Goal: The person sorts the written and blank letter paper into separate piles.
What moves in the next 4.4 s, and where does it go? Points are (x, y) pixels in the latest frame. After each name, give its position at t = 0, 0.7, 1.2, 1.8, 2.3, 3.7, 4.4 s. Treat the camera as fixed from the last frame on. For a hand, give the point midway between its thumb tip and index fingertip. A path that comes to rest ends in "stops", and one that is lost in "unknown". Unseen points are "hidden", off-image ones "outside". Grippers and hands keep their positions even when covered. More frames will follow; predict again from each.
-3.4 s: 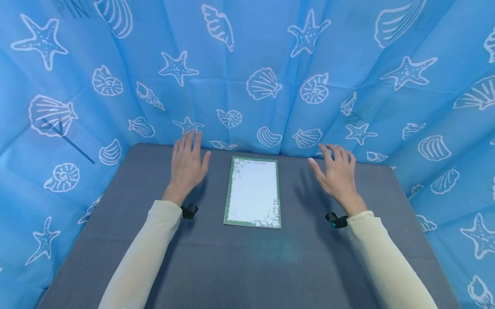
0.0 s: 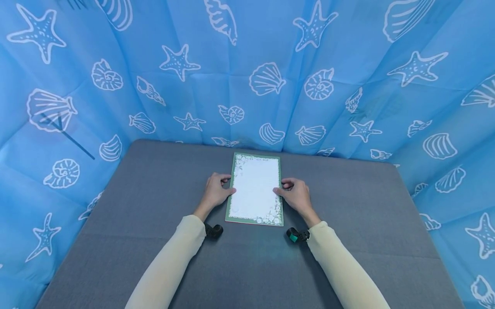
green-bordered letter paper: (255, 188) (256, 188) (256, 185) (256, 182) (256, 178) (224, 167) (204, 172)
left hand: (238, 182) (238, 182) (238, 182) (237, 180) (235, 175) (202, 162) (185, 166)
right hand: (284, 186) (285, 188) (284, 188) (285, 186) (285, 182) (256, 169) (234, 174)

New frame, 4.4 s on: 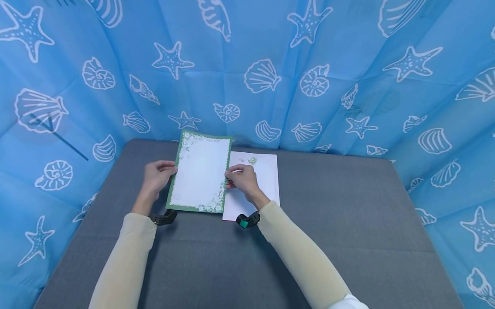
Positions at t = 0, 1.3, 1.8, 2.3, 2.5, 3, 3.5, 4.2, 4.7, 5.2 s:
green-bordered letter paper: (200, 171) (194, 182) stops
left hand: (180, 166) (177, 177) (176, 178) (176, 178) (176, 178) (175, 177) (196, 172) (225, 176) (233, 181) (233, 182)
right hand: (231, 173) (224, 186) (223, 187) (225, 187) (224, 185) (227, 182) (246, 176) (279, 177) (286, 183) (285, 185)

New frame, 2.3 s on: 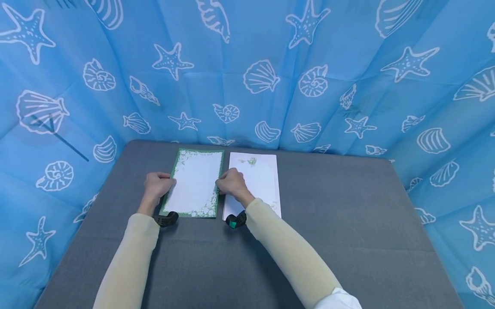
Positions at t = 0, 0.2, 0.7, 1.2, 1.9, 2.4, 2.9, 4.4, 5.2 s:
left hand: (177, 179) (176, 179) (175, 178) (196, 172) (225, 176) (232, 181) stops
right hand: (225, 187) (224, 185) (226, 182) (246, 176) (278, 177) (286, 183) (284, 185) stops

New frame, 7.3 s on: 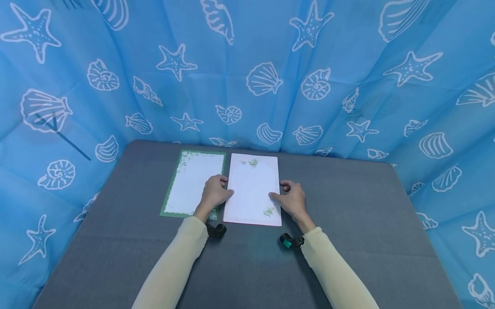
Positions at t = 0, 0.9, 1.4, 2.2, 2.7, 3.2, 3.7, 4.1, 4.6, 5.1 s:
white letter paper with floral corners: (254, 189) (253, 188) (253, 188) (253, 188) (253, 188) (253, 188) (261, 183) (274, 183) (287, 184) (303, 186)
left hand: (235, 185) (235, 184) (235, 185) (235, 184) (235, 182) (237, 180) (244, 176) (255, 175) (268, 177) (281, 183)
right hand: (281, 189) (281, 189) (281, 189) (280, 188) (281, 187) (282, 185) (291, 182) (305, 181) (318, 182) (334, 185)

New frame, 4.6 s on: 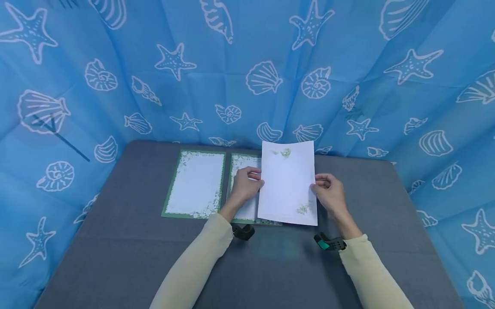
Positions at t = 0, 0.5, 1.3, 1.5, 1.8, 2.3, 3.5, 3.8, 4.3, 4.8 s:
white letter paper with floral corners: (288, 183) (304, 186) (313, 191) stops
left hand: (268, 176) (282, 182) (292, 189) (292, 189) (292, 189) (290, 187) (248, 177) (240, 178) (236, 181) (236, 183)
right hand: (319, 181) (335, 183) (344, 189) (342, 189) (342, 189) (342, 188) (294, 186) (289, 187) (284, 188) (282, 188)

